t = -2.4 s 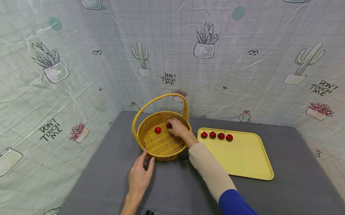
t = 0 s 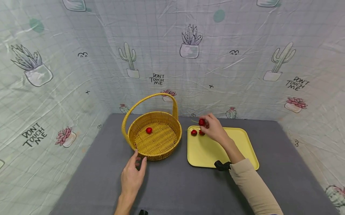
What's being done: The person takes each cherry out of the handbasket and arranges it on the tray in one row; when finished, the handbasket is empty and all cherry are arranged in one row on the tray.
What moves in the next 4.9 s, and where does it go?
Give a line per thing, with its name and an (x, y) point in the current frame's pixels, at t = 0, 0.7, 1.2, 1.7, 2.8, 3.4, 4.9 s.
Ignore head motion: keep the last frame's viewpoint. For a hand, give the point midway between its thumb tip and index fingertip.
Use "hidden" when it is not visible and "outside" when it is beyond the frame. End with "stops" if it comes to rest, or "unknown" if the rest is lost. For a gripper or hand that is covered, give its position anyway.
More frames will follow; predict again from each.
red cherry: (202, 122) (222, 128) (227, 132) (226, 134) hidden (225, 133) (225, 133)
right hand: (199, 123) (221, 129) (225, 132) (225, 133) (195, 116) (171, 118) (145, 131)

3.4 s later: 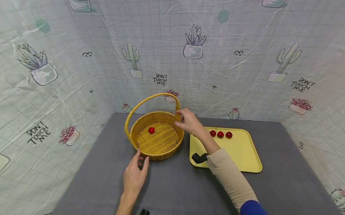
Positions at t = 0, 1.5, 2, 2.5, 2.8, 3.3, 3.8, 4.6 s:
red cherry: (151, 130) (151, 130) (152, 131) (152, 130) (154, 128) (163, 124) (185, 122) (223, 127)
right hand: (174, 118) (148, 131) (149, 133) (149, 132) (150, 130) (160, 125) (182, 122) (222, 127)

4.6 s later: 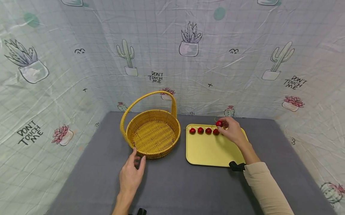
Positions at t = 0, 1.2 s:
red cherry: (219, 124) (232, 132)
right hand: (218, 124) (231, 132)

